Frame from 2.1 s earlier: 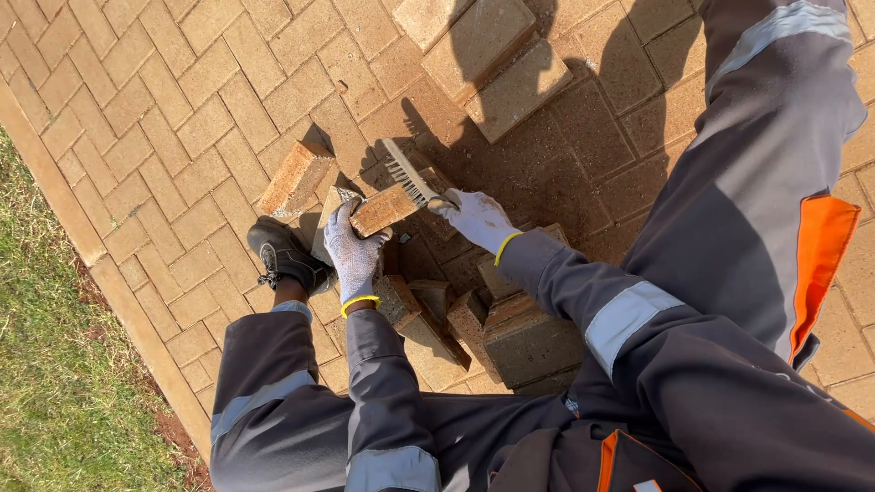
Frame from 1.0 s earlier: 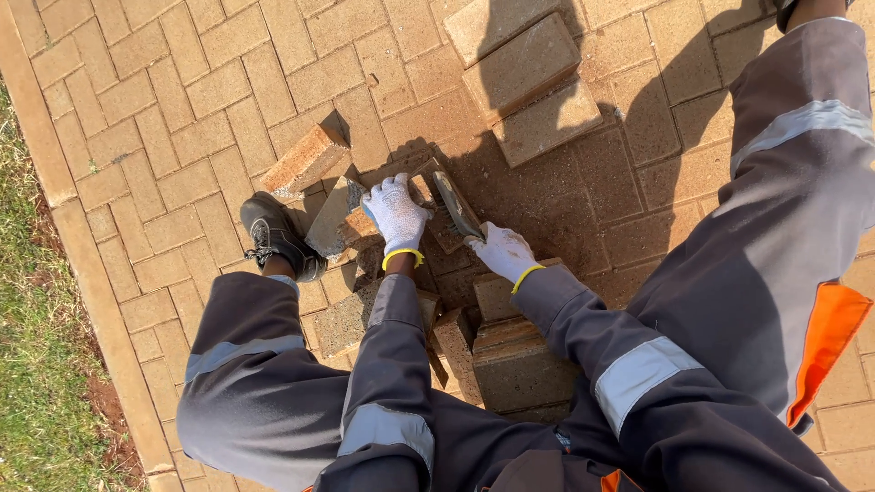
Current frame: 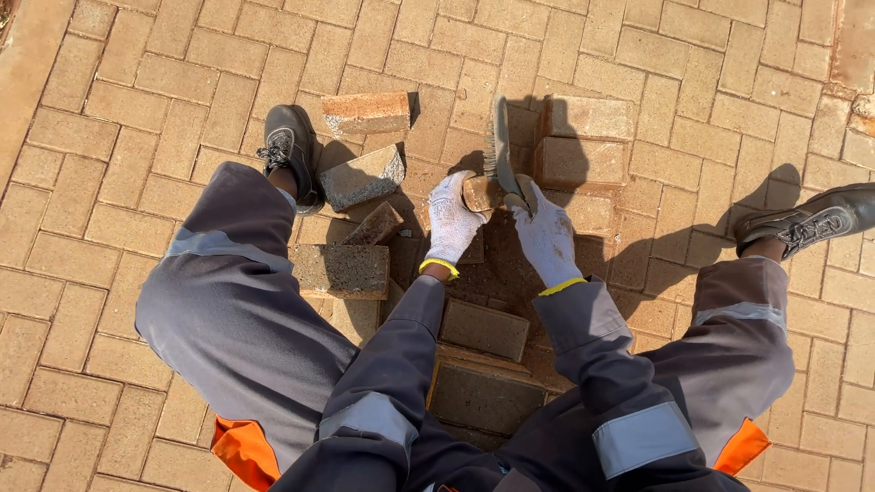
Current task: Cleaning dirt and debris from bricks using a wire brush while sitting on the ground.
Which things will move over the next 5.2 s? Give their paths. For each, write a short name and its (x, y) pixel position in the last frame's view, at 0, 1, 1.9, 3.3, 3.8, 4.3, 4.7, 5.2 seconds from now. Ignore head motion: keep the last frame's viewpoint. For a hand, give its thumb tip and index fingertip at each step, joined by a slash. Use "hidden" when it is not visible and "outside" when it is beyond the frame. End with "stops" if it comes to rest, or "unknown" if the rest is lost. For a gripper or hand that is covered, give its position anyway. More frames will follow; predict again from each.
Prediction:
wire brush: (502, 153) (491, 145) (480, 153) (514, 143) (511, 161) (506, 165) (524, 151) (485, 165)
tan paving brick: (483, 193) (469, 181) (463, 183) (476, 181) (471, 177) (474, 183) (483, 189) (476, 187)
left hand: (490, 213)/(476, 176) (475, 204)/(456, 167) (477, 202)/(459, 167) (478, 202)/(462, 166) (478, 201)/(460, 165) (481, 204)/(462, 165) (482, 210)/(470, 170) (485, 206)/(470, 164)
right hand: (520, 210)/(529, 182) (511, 204)/(516, 174) (498, 206)/(500, 174) (524, 192)/(531, 167) (518, 216)/(527, 187) (538, 202)/(536, 192) (547, 192)/(555, 177) (521, 202)/(521, 189)

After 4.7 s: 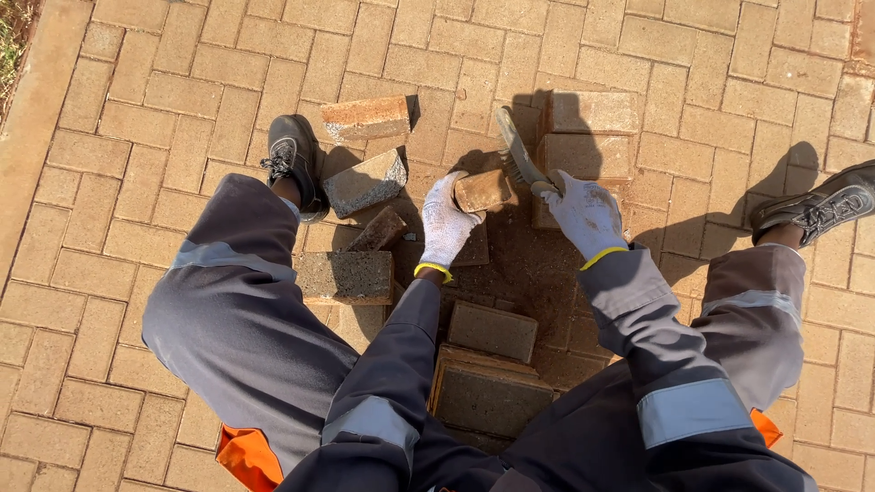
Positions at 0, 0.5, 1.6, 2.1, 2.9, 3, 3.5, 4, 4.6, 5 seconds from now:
wire brush: (521, 152) (482, 167) (522, 154) (558, 161) (504, 203) (516, 227) (526, 192) (554, 192) (567, 169) (658, 137)
tan paving brick: (483, 191) (475, 190) (481, 189) (481, 197) (466, 204) (474, 203) (491, 230) (524, 248) (482, 163) (378, 136)
left hand: (482, 213)/(468, 173) (485, 208)/(467, 167) (485, 216)/(466, 169) (479, 219)/(460, 171) (458, 230)/(462, 180) (466, 231)/(471, 181) (469, 261)/(478, 210) (506, 290)/(519, 214) (492, 202)/(466, 161) (390, 169)/(349, 132)
right hand: (546, 193)/(554, 176) (520, 203)/(520, 190) (548, 198)/(555, 186) (578, 200)/(584, 198) (520, 247)/(520, 244) (536, 255)/(540, 254) (533, 228)/(523, 227) (555, 231)/(553, 234) (564, 202)/(563, 210) (654, 178)/(632, 184)

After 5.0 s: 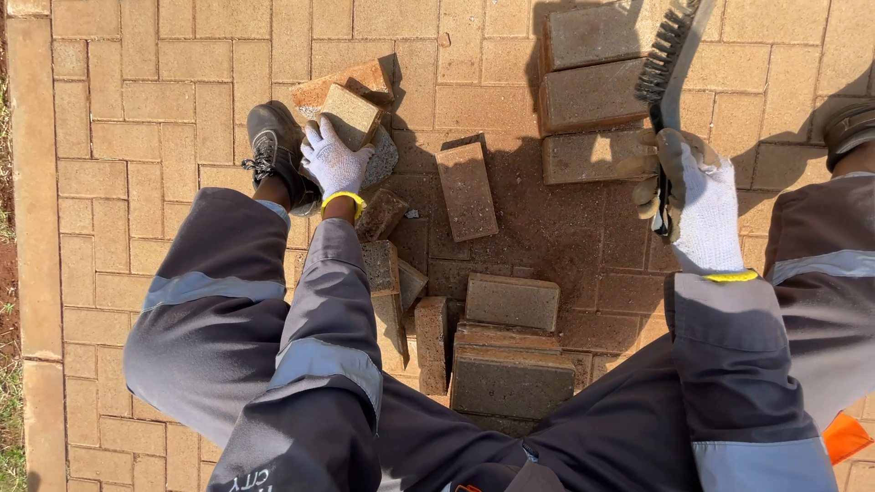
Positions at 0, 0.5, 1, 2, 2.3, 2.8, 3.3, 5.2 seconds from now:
wire brush: (670, 75) outside outside (848, 87) (852, 87) (817, 82) (700, 71) (459, 153)
tan paving brick: (350, 116) (342, 140) stops
paving brick with reddish side: (595, 96) (595, 96) (604, 92) (617, 132) (607, 141) (543, 151) (469, 171) (431, 170)
left hand: (372, 149)/(320, 116) (476, 159)/(449, 117) (572, 90)/(542, 84) (603, 173)/(588, 198) (584, 164)/(578, 183) (533, 157)/(484, 140) (458, 199)/(434, 150) (422, 198)/(406, 147)
right hand: (667, 133)/(642, 140) outside/(854, 151) outside (802, 152)/(790, 160) (823, 154)/(805, 150) (762, 154)/(752, 156) (684, 143)/(677, 139) (498, 205)/(482, 202)

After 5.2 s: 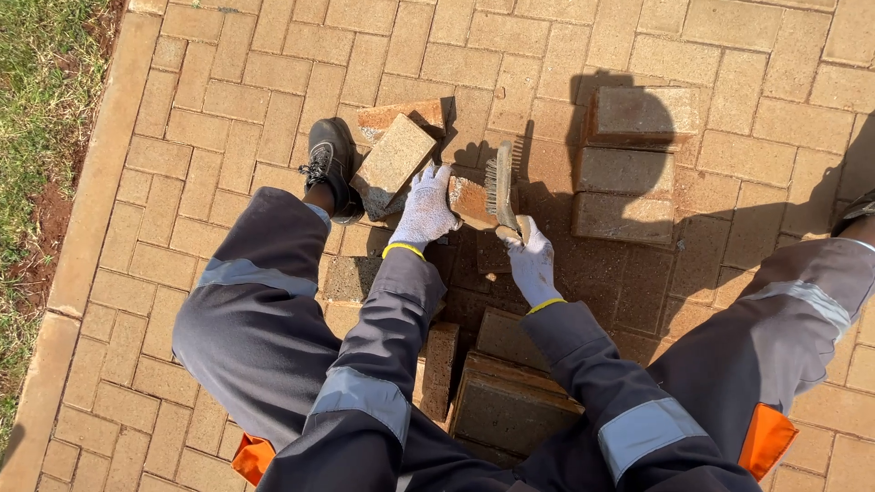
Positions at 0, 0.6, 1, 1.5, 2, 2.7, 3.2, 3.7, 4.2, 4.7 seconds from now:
wire brush: (502, 191) (502, 192) (492, 182) (519, 202) (537, 214) (538, 208) (504, 172) (499, 188) (484, 208) (490, 193)
paving brick with reddish side: (472, 202) (474, 200) (473, 207) (477, 211) (485, 214) (490, 216) (476, 214) (480, 217) (473, 214) (480, 215)
right hand: (529, 243)/(515, 237) (509, 234)/(515, 228) (506, 238)/(504, 231) (523, 235)/(517, 240) (541, 252)/(540, 245) (525, 244)/(532, 231) (499, 226)/(503, 216) (510, 239)/(517, 241) (497, 259)/(506, 257) (512, 239)/(513, 230)

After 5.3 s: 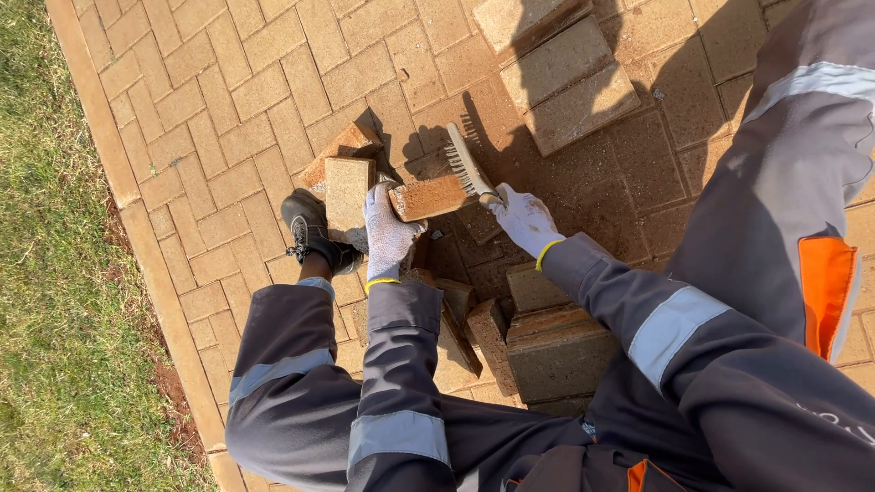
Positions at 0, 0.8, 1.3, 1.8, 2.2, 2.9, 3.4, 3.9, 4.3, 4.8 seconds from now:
wire brush: (469, 165) (438, 142) (454, 131) (464, 126) (504, 158) (433, 112) (441, 117) (469, 128) (499, 153) (475, 148)
paving brick with reddish side: (431, 197) (430, 194) (435, 192) (435, 190) (433, 191) (434, 192) (437, 190) (441, 192) (442, 196) (453, 176)
left hand: (424, 220)/(399, 181) (423, 220)/(397, 178) (423, 219)/(400, 181) (422, 219)/(399, 180) (420, 221)/(394, 183) (423, 218)/(398, 177) (426, 218)/(403, 177) (430, 221)/(406, 178) (443, 222)/(414, 175) (469, 199)/(434, 158)
right hand: (495, 205)/(500, 195) (473, 190)/(476, 175) (484, 185)/(486, 172) (486, 176)/(490, 171) (526, 192)/(535, 180) (481, 169)/(477, 161) (491, 179)/(486, 173) (505, 180)/(503, 176) (519, 191)/(527, 193) (530, 203)/(527, 185)

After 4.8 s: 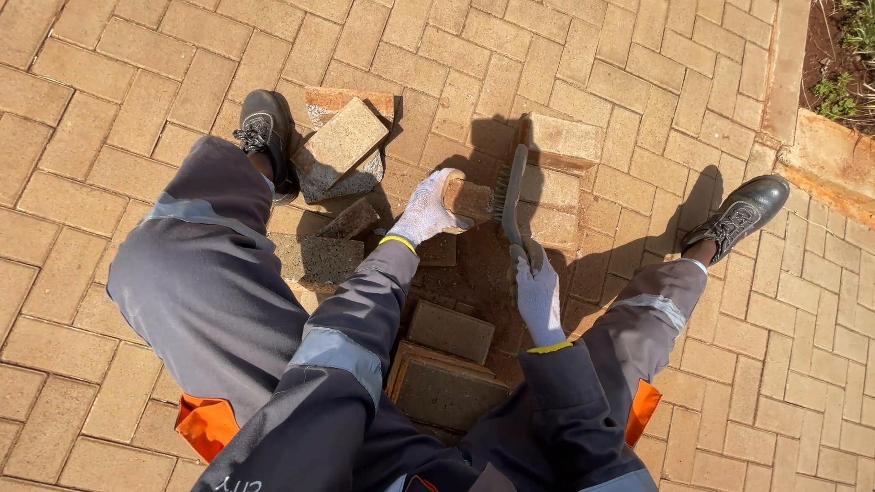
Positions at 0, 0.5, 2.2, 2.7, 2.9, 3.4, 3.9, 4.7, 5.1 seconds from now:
wire brush: (511, 195) (498, 176) hidden hidden hidden (508, 207) (531, 187) (484, 170) (499, 177)
paving brick with reddish side: (472, 201) (480, 196) hidden hidden hidden (487, 215) (482, 208) stops
left hand: (470, 225)/(467, 178) (491, 214)/(481, 182) unknown
right hand: (522, 258)/(522, 246) (504, 236)/(516, 218) unknown

